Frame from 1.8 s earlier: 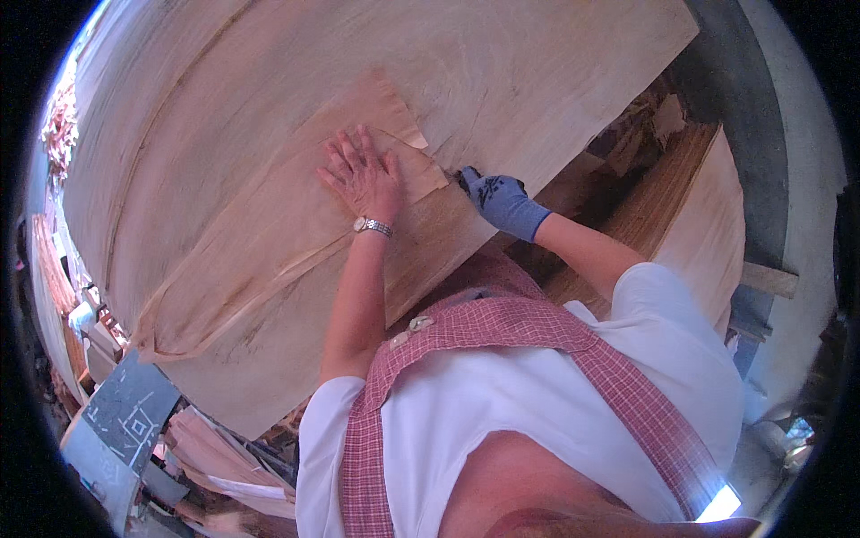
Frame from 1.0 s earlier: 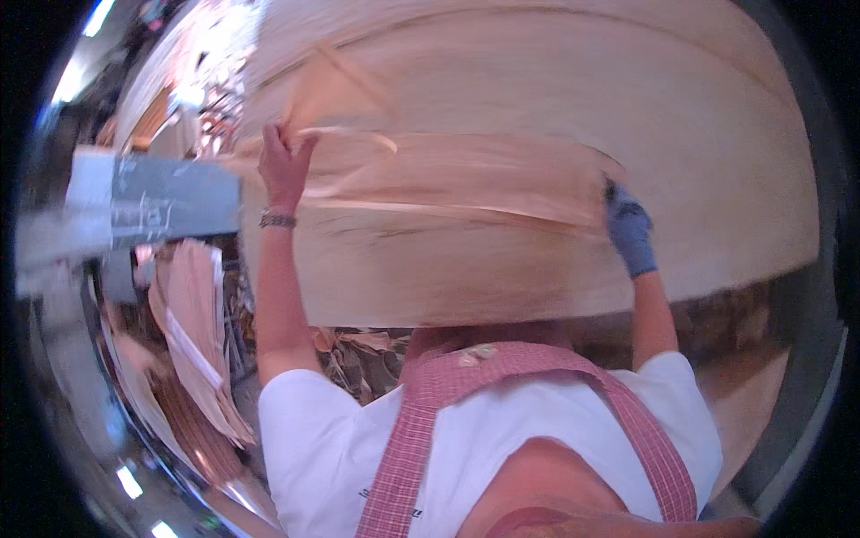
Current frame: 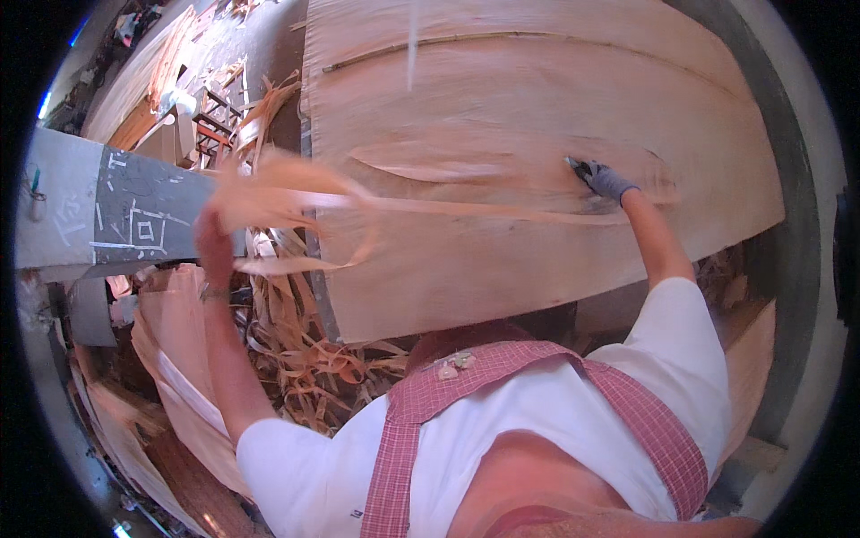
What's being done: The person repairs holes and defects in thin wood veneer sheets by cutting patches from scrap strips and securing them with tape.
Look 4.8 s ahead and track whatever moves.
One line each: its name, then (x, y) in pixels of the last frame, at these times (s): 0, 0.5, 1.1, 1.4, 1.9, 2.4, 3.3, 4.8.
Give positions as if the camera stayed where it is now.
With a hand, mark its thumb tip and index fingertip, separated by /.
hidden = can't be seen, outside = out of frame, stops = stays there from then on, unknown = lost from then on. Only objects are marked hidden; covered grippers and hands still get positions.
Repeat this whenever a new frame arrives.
small dark utility knife: (578, 167) (570, 158) hidden hidden (209, 234) (249, 179) hidden (362, 208)
ragged veneer scrap strip: (282, 195) (288, 376) hidden hidden hidden hidden hidden hidden
white tape strip: (413, 47) (413, 47) (493, 18) (377, 206) (255, 189) (256, 230) hidden (357, 217)
left hand: (223, 220)/(220, 207) (201, 348)/(195, 340) (441, 134)/(464, 127) (372, 265)/(393, 227) (169, 165)/(209, 166) (234, 184)/(236, 184) (323, 108)/(326, 104) (347, 163)/(360, 150)

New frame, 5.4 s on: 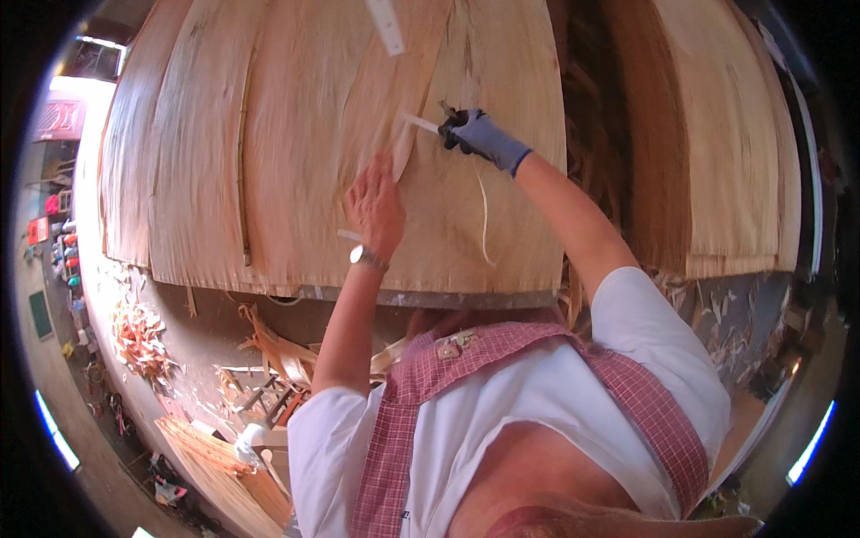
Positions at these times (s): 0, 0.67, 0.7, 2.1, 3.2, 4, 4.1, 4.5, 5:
small dark utility knife: (453, 121) (461, 70) (457, 62) outside outside (477, 2) outside outside outside
white tape strip: (473, 161) (495, 110) (492, 104) outside outside (460, 7) outside outside hidden
left hand: (390, 188)/(387, 160) (422, 153)/(414, 131) (422, 152)/(415, 130) outside outside (481, 9)/outside (479, 5)/outside outside outside
right hand: (440, 133)/(444, 141) (462, 80)/(459, 83) (454, 71)/(452, 75) outside outside (475, 4)/(477, 5) outside outside outside

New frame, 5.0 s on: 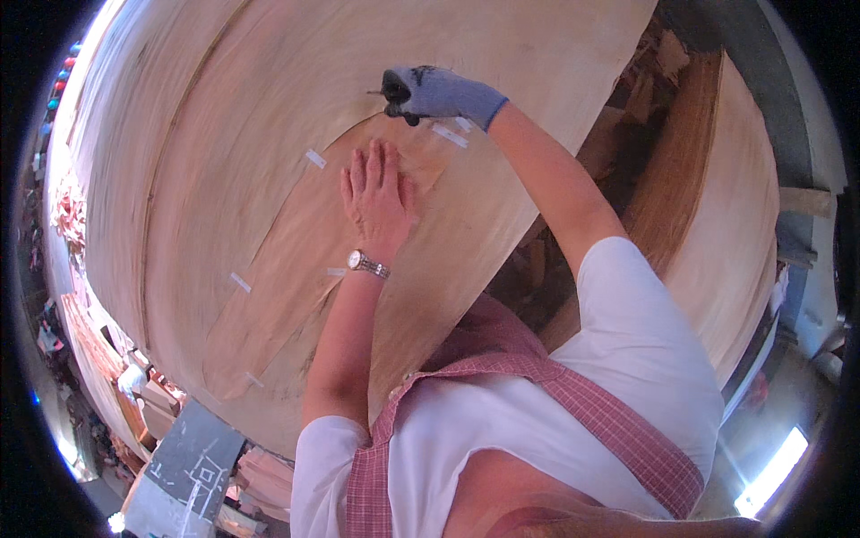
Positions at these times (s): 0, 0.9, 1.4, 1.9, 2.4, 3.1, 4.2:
small dark utility knife: (391, 91) (286, 380) (286, 371) (211, 385) (199, 371) (313, 448) (392, 528)
large veneer sheet with dark blemish: (289, 155) (289, 155) (289, 155) (289, 155) (288, 148) (380, 179) (475, 283)
long thin bamboo stick: (159, 155) (159, 155) (159, 155) (159, 155) (170, 312) hidden hidden
left hand: (406, 175)/(397, 142) (250, 395)/(228, 387) (221, 391)/(209, 375) (170, 357)/(168, 349) (164, 334)/(152, 322) (361, 445)/(363, 443) (363, 494)/(368, 488)
right hand: (394, 109)/(402, 92) (283, 380)/(266, 371) (276, 368)/(260, 361) (192, 372)/(198, 361) (190, 368)/(201, 360) (313, 448)/(323, 447) (413, 528)/(407, 524)

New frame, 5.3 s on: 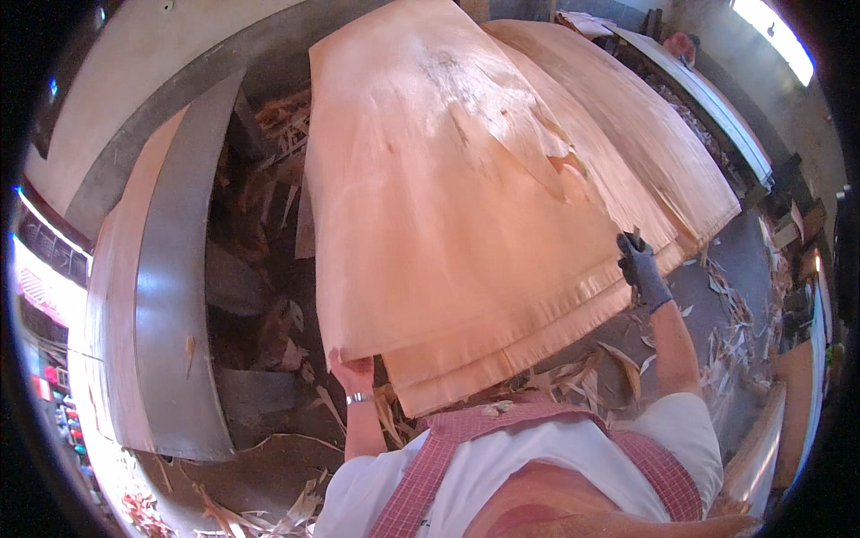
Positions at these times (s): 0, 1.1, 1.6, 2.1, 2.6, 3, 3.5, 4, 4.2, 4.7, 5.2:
large veneer sheet with dark blemish: (450, 188) (465, 171) (454, 183) (452, 198) (469, 237) (473, 237) (482, 275) (485, 271) (486, 241) (492, 209) (492, 209)
long thin bamboo stick: hidden (624, 177) (602, 184) (594, 184) hidden hidden hidden hidden hidden (641, 236) (626, 140)
left hand: (333, 344)/(340, 339) (394, 344)/(400, 345) (406, 349)/(411, 349) (413, 351)/(419, 349) (403, 366)/(407, 372) (400, 352)/(399, 360) (387, 371)/(393, 379) (386, 373)/(383, 380) (497, 329)/(478, 312) (516, 308)/(493, 288) (531, 257)/(514, 247)
right hand: (618, 233)/(617, 237) (641, 228)/(638, 226) (621, 230)/(622, 225) (616, 229)/(616, 222) (616, 250)/(617, 240) (619, 250)/(620, 239) (617, 255)/(619, 240) (616, 258)/(622, 241) (625, 274)/(632, 260) (666, 312)/(671, 314) (666, 228)/(669, 234)

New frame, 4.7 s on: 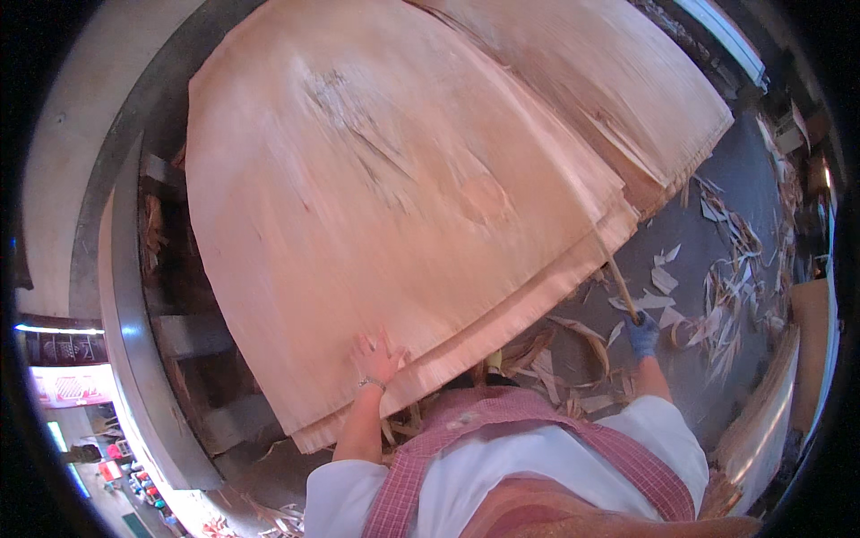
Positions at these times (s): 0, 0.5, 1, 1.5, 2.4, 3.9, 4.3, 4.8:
long thin bamboo stick: (585, 222) (542, 84) (505, 108) (507, 112) (537, 144) (519, 167) (490, 132) (431, 134)
torn blemished veneer piece: (383, 141) (383, 141) (422, 136) (393, 120) (504, 195) (531, 167) (351, 239) hidden
left hand: (405, 349)/(380, 328) (407, 295)/(386, 285) (432, 162)/(413, 168) (379, 170)/(391, 169) (493, 249)/(489, 237) (498, 221)/(493, 218) (331, 345)/(326, 342) (385, 479)/(387, 475)
right hand: (628, 317)/(637, 314) (626, 206)/(633, 210) (561, 193)/(570, 200) (558, 190)/(567, 195) (559, 186)/(569, 192) (516, 249)/(526, 238) (548, 215)/(556, 205) (504, 245)/(517, 241)

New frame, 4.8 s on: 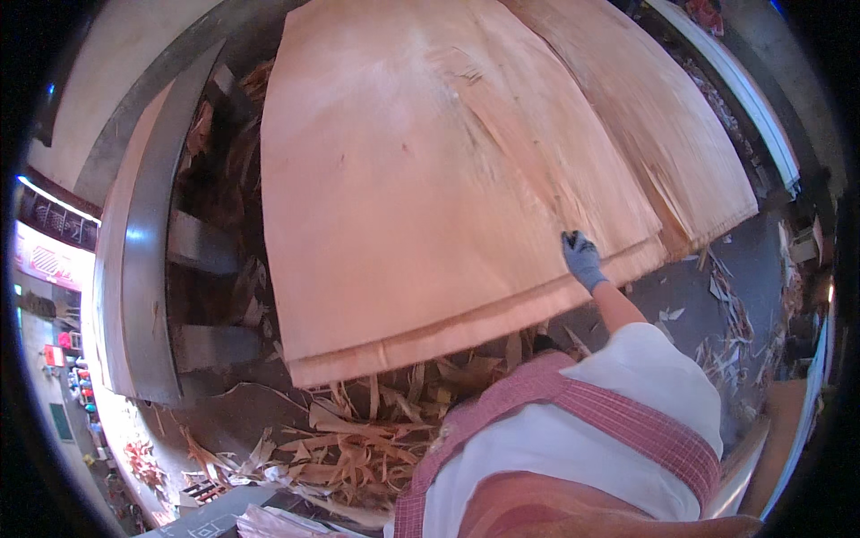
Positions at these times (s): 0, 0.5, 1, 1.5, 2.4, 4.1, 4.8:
small dark utility knife: hidden hidden hidden hidden (128, 388) (124, 411) (166, 378)
long thin bamboo stick: (524, 128) (348, 157) (168, 242) (124, 325) (105, 358) hidden hidden
large plain veneer sheet: (121, 242) (121, 242) (121, 242) (121, 242) (108, 355) (98, 359) (115, 320)
left hand: (364, 445)/(364, 442) (311, 496)/(313, 494) (279, 517)/(281, 515) (191, 466)/(192, 466) (122, 403)/(124, 408) (111, 424)/(117, 414) (119, 372)/(124, 371)
right hand: (557, 235)/(566, 237) (392, 285)/(405, 287) (224, 320)/(232, 319) (156, 375)/(162, 378) (127, 389)/(127, 376) (119, 401)/(121, 397) (154, 365)/(168, 365)

